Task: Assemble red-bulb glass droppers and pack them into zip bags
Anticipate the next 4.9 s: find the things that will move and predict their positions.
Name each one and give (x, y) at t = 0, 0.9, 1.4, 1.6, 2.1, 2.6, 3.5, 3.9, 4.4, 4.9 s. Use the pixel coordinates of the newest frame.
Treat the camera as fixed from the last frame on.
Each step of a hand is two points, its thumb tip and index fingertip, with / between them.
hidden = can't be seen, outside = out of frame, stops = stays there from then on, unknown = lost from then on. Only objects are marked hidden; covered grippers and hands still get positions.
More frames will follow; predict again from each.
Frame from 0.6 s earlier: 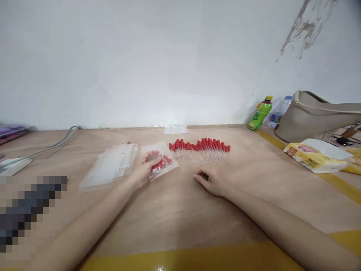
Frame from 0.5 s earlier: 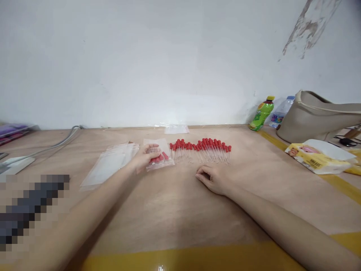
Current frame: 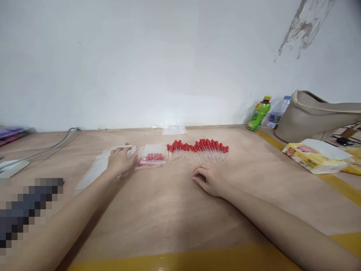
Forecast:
clear zip bag: (120, 160) (144, 170) (167, 184) (169, 183) (173, 181) (174, 180) (176, 179) stops
red-bulb glass dropper: hidden hidden hidden hidden (201, 160) (203, 162) (192, 173) (191, 174) (186, 180) (178, 183)
left hand: (137, 154)/(131, 149) (144, 175)/(151, 162) (165, 202)/(175, 184) (169, 202)/(177, 182) (175, 199)/(181, 180) (178, 199)/(183, 179) unknown
right hand: (195, 178)/(195, 179) (197, 176)/(196, 178) (187, 151)/(190, 153) (187, 151)/(188, 152) (198, 154)/(204, 147) (204, 157)/(209, 156) (196, 174)/(200, 170) (194, 176)/(197, 172) (195, 180)/(198, 175) (194, 172)/(194, 182)

